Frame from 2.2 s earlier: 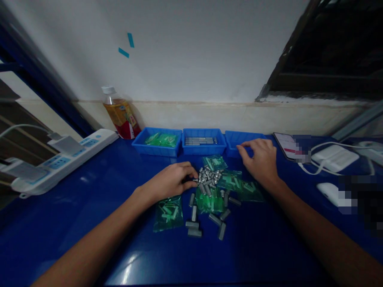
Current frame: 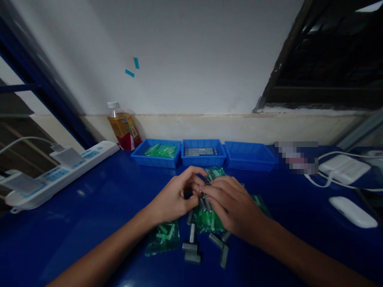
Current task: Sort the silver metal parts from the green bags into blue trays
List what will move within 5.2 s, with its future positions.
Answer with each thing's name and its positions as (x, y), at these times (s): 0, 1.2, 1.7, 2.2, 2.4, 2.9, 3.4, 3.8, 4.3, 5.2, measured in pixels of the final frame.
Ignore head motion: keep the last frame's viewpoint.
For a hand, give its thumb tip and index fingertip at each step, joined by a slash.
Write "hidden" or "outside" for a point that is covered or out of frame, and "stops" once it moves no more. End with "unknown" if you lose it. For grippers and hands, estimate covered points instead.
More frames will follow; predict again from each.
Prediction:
small silver metal part: hidden hidden hidden hidden (205, 178) (238, 152) hidden hidden hidden hidden
small silver metal part: hidden hidden hidden hidden hidden hidden (196, 183) (206, 181) (210, 177) hidden
left hand: (202, 197)/(207, 179) (196, 184)/(198, 184) (195, 182)/(199, 181) (198, 181)/(195, 165) (204, 178)/(201, 161) (195, 187)/(199, 188) (196, 186)/(196, 185) (207, 181)/(205, 172) (209, 181)/(209, 180) (198, 186)/(201, 183)

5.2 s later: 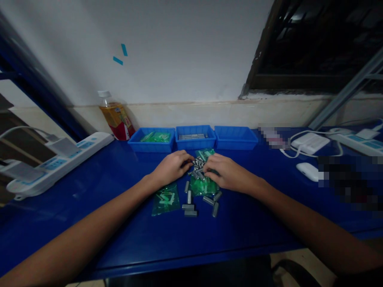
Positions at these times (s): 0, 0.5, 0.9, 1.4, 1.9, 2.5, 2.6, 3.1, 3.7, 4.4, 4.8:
grey metal bar: hidden hidden hidden hidden hidden hidden hidden hidden (194, 173) (194, 165) (193, 163)
small silver metal part: hidden hidden (198, 158) (199, 159) (228, 134) hidden hidden hidden hidden hidden hidden
small silver metal part: hidden hidden hidden hidden (188, 171) (195, 165) (196, 163) (198, 164) (222, 132) hidden hidden
left hand: (192, 164)/(195, 162) (186, 158)/(189, 160) (196, 160)/(197, 162) (198, 161)/(199, 162) (187, 172)/(188, 169) (195, 163)/(194, 169) (196, 164)/(195, 170) (196, 165)/(197, 166) (191, 173)/(199, 170) (192, 164)/(192, 159) (194, 170)/(195, 162)
right hand: (206, 175)/(205, 177) (212, 142)/(213, 138) (202, 162)/(199, 162) (202, 162)/(199, 159) (228, 135)/(229, 138) (199, 166)/(196, 162) (198, 168)/(194, 166) (201, 161)/(200, 167) (221, 135)/(222, 137) (198, 168)/(196, 161) (197, 164)/(196, 167)

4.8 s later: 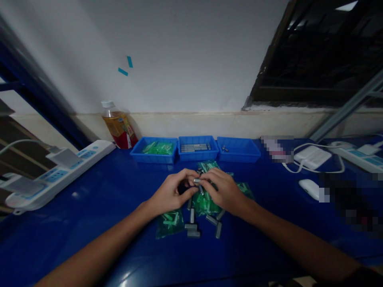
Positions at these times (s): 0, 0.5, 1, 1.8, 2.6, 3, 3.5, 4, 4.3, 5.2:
grey metal bar: (190, 203) (190, 203) (190, 203) hidden hidden hidden (187, 189) (199, 186) (199, 184) (210, 146)
grey metal bar: (192, 215) (192, 215) (192, 215) (192, 215) (192, 215) (192, 215) (192, 215) (192, 215) (192, 215) (185, 198)
grey metal bar: (197, 181) (199, 182) (201, 145) hidden hidden hidden hidden hidden hidden hidden
small silver metal part: hidden hidden hidden (202, 185) (200, 185) (231, 152) hidden hidden hidden hidden
left hand: (198, 189)/(199, 179) (196, 179)/(195, 185) (195, 187)/(196, 185) (202, 180)/(199, 178) (198, 184)/(199, 190) (194, 210)/(194, 196) (185, 194)/(192, 187) (195, 182)/(195, 184) (197, 186)/(198, 184) (185, 197)/(188, 198)
right hand: (202, 183)/(200, 185) (199, 185)/(197, 184) (204, 150)/(202, 150) (203, 189)/(201, 186) (204, 185)/(203, 183) (233, 151)/(234, 152) (227, 157)/(228, 154) (200, 188)/(199, 186) (202, 184)/(203, 186) (212, 147)/(211, 146)

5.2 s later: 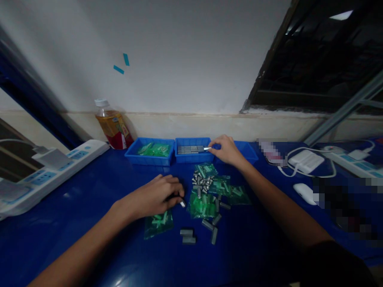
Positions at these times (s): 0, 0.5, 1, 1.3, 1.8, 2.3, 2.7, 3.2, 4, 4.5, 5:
grey metal bar: (181, 203) (181, 189) (190, 189) (194, 195) (194, 193) (195, 193) (196, 191) (203, 148) hidden hidden hidden
grey metal bar: (186, 232) (186, 232) (186, 232) (186, 232) (186, 232) (186, 232) (186, 232) (184, 213) (182, 187) (190, 191) (188, 193)
left hand: (181, 202)/(184, 203) (179, 189)/(182, 189) (188, 187)/(189, 188) (192, 192)/(192, 198) (191, 193)/(191, 198) (192, 198)/(195, 196) (192, 195)/(189, 203) (188, 219)/(187, 212) (180, 188)/(177, 195) (188, 199)/(193, 186) (185, 191)/(188, 193)
right hand: (209, 150)/(209, 149) (202, 153)/(202, 150) (197, 181)/(196, 176) (197, 197)/(193, 198) (196, 200)/(194, 196) (198, 198)/(196, 198) (200, 192)/(198, 190) (203, 150)/(203, 149) (182, 175)/(182, 172) (194, 193)/(191, 195) (190, 196)/(187, 194)

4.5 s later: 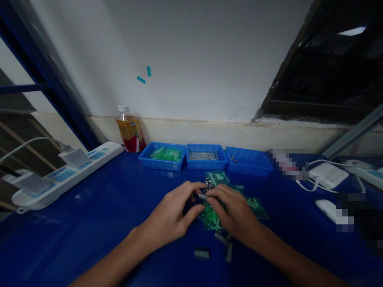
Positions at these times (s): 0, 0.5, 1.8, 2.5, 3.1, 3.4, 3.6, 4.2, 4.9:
green bag of metal parts: (174, 232) (174, 232) hidden hidden (171, 226) (180, 209) (182, 192) (215, 188) (161, 152)
green bag of metal parts: (212, 218) (212, 218) (212, 218) (212, 218) (212, 218) (212, 218) (212, 218) (212, 218) (218, 213)
grey metal bar: (202, 254) (202, 254) (203, 210) (199, 205) (218, 153) hidden hidden hidden hidden
left hand: (202, 205)/(207, 192) (199, 196)/(201, 199) (200, 209)/(198, 211) (200, 209)/(203, 207) (172, 223)/(174, 205) (178, 211)/(179, 199) (176, 195)/(179, 195) (208, 202)/(214, 193) (161, 151)/(158, 148)
right hand: (208, 199)/(205, 201) (203, 202)/(201, 200) (203, 223)/(199, 211) (207, 204)/(205, 211) (218, 156)/(219, 156) (210, 159)/(212, 158) (208, 157)/(210, 155) (224, 189)/(218, 188) (212, 212)/(208, 199)

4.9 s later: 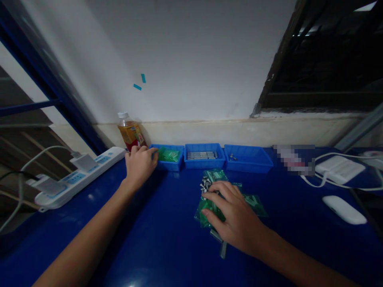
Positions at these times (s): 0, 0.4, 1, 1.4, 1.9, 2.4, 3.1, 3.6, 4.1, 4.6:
green bag of metal parts: (209, 210) (210, 209) (215, 195) (209, 186) (207, 186) (167, 155) hidden hidden hidden hidden
green bag of metal parts: hidden hidden hidden hidden hidden (229, 188) (238, 185) (213, 194) (208, 192) hidden
left hand: (159, 152)/(157, 150) (195, 179)/(194, 174) (214, 201)/(213, 196) (202, 186)/(201, 186) (201, 180)/(200, 179) (173, 160)/(172, 152) (203, 183)/(207, 184) (202, 201)/(215, 192) (204, 181)/(206, 196) unknown
right hand: (205, 210)/(201, 197) (206, 217)/(200, 199) (214, 195)/(212, 181) (213, 190)/(213, 187) (220, 193)/(209, 192) (224, 182)/(223, 175) (233, 181)/(227, 175) (219, 196)/(216, 197) (225, 200)/(207, 190) (228, 180)/(222, 174)

